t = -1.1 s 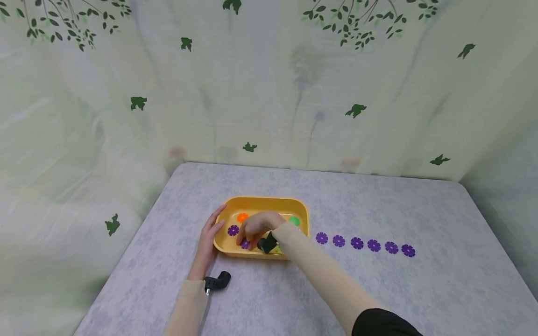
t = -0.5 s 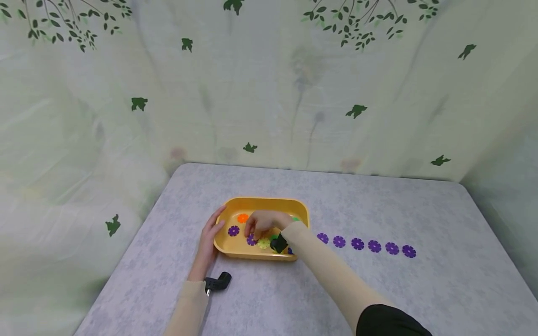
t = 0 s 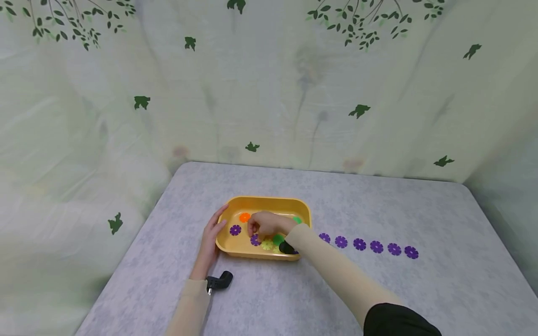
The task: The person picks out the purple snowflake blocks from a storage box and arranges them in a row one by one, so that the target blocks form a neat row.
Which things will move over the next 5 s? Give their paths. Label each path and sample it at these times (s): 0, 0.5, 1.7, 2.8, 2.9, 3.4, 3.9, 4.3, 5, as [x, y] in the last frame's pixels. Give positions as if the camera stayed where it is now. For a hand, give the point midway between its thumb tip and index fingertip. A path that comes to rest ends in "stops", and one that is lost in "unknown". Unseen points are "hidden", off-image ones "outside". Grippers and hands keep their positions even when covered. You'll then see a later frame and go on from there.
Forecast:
purple snowflake block: [256, 240] [260, 237] [386, 226] [432, 254] stops
right hand: [248, 237] [251, 233] [374, 220] [419, 242] [413, 237] [342, 215] [276, 214] [247, 217] [228, 220]

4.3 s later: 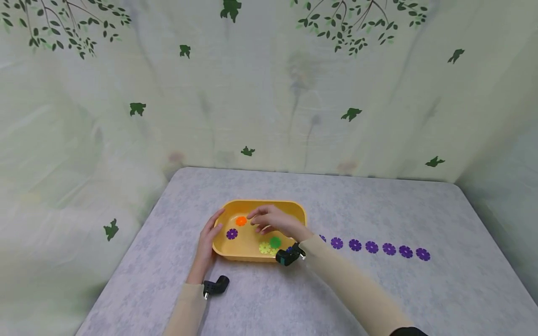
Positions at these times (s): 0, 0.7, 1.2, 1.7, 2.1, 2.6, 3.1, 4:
purple snowflake block: [232, 233] [232, 233] [235, 233] [244, 231] [254, 223] [300, 210] [357, 218] [442, 251]
right hand: [243, 220] [224, 223] [225, 229] [236, 232] [247, 219] [291, 205] [349, 213] [431, 247]

